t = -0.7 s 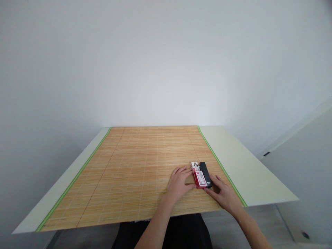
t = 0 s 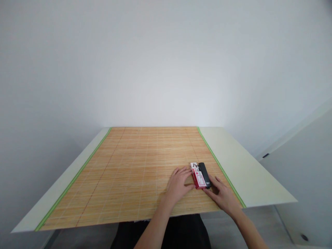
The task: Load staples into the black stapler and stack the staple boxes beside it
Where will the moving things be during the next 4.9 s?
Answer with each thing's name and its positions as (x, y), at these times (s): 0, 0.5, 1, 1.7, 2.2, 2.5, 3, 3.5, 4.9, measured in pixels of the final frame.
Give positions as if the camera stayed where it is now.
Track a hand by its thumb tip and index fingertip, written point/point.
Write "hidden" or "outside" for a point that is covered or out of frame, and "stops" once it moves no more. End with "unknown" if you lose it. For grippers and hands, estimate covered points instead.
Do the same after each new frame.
left hand: (197, 188)/(196, 172) (197, 188)/(196, 173) (182, 186)/(181, 172) (156, 182)/(153, 168) (156, 182)/(153, 168) (156, 182)/(153, 168) stops
right hand: (207, 189)/(207, 175) (207, 189)/(206, 175) (210, 189)/(214, 172) (161, 182)/(163, 168) unknown

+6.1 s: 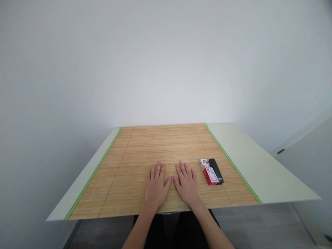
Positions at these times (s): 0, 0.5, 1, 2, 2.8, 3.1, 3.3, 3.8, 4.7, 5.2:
black stapler: (216, 171) (216, 171) (216, 171) (216, 171) (216, 171) (216, 171) (216, 171) (212, 170) (189, 173) (190, 174)
red and white staple box: (212, 175) (212, 175) (212, 175) (212, 175) (212, 175) (212, 175) (212, 175) (208, 174) (179, 173) (159, 167)
red and white staple box: hidden hidden hidden hidden hidden hidden hidden hidden (181, 181) (170, 181)
small white box with black picture: (204, 163) (204, 163) (204, 163) (204, 163) (204, 163) (204, 163) (204, 163) (202, 163) (179, 164) (177, 159)

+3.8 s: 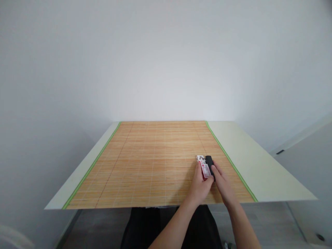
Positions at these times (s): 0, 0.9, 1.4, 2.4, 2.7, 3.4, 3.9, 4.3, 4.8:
black stapler: (210, 167) (187, 169) (188, 170) (189, 171) (187, 171) (173, 168) (180, 169) stops
red and white staple box: (205, 170) (176, 168) (157, 162) stops
red and white staple box: hidden (178, 176) (167, 176) (146, 175) stops
white staple box with red end: hidden hidden (177, 174) (177, 174) (177, 183) stops
small white box with black picture: (201, 159) (177, 159) (174, 153) stops
left hand: (214, 177)/(206, 159) (182, 176)/(176, 164) (159, 164)/(159, 157) (180, 173)/(178, 161) (178, 187)/(180, 177) (173, 184)/(172, 172) (176, 187)/(172, 170) (173, 192)/(174, 182) (171, 192)/(171, 182)
right hand: (213, 166)/(212, 160) (186, 172)/(190, 162) (188, 172)/(191, 164) (188, 176)/(190, 169) (188, 176)/(187, 170) (168, 170)/(169, 164) (203, 164)/(200, 163) (189, 182)/(188, 184) (183, 189)/(183, 180)

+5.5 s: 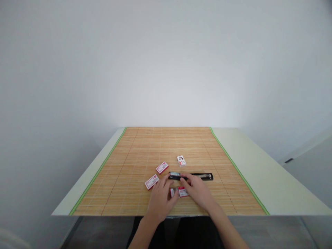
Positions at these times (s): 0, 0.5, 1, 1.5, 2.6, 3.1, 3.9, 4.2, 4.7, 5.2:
red and white staple box: (162, 167) (162, 167) (162, 167) (162, 167) (162, 167) (162, 167) (162, 167) (162, 167) (163, 166) (136, 169)
red and white staple box: (152, 182) (152, 182) (152, 182) (152, 182) (152, 182) (152, 182) (152, 182) (152, 181) (144, 182) (135, 183)
white staple box with red end: (181, 192) (179, 193) (176, 193) (176, 192) (180, 191) (180, 191) (164, 188) (156, 188) (163, 180) (139, 180)
left hand: (176, 192)/(176, 183) (177, 200)/(178, 185) (173, 198)/(174, 192) (173, 198)/(174, 192) (177, 194)/(176, 180) (178, 194)/(177, 179) (163, 194)/(163, 187) (153, 194)/(150, 184) (168, 185)/(166, 165) (142, 179)/(138, 169)
right hand: (182, 179)/(180, 176) (175, 174)/(174, 175) (178, 194)/(176, 196) (181, 193)/(178, 193) (210, 180)/(211, 169) (187, 173)/(185, 168) (189, 177)/(185, 170) (190, 178)/(186, 171) stops

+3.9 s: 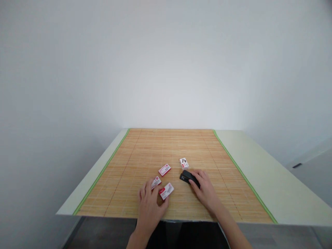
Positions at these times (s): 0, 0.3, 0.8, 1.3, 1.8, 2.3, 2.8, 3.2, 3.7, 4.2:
black stapler: (190, 179) (191, 180) (191, 180) (192, 181) (194, 182) (197, 181) (185, 185) (164, 179) (151, 173) (145, 176)
red and white staple box: (164, 169) (164, 169) (165, 168) (138, 171) (134, 170) stops
red and white staple box: (155, 183) (154, 183) (146, 184) (137, 184) (128, 185) (128, 185) hidden hidden hidden hidden
white staple box with red end: (167, 191) (158, 191) (166, 183) (142, 182) (137, 182) (137, 182) (135, 182) (134, 183) (134, 181) (137, 183)
small white box with black picture: (184, 163) (184, 163) (184, 163) (184, 163) (184, 163) (169, 168) (144, 171) (144, 170) (144, 170) (141, 169)
left hand: (166, 196)/(165, 189) (156, 196)/(152, 186) (170, 187)/(169, 167) (145, 180)/(141, 171) (164, 170)/(165, 162) (171, 166)/(174, 163) (142, 172)/(144, 167) (132, 175)/(132, 168) (139, 179)/(136, 167) (136, 174)/(134, 167)
right hand: (192, 180)/(188, 173) (193, 181)/(189, 174) (193, 182)/(191, 174) (194, 182)/(191, 175) (195, 185)/(194, 178) (197, 183)/(196, 179) (186, 200)/(184, 187) (167, 194)/(166, 182) (152, 187)/(153, 172) (146, 192)/(147, 176)

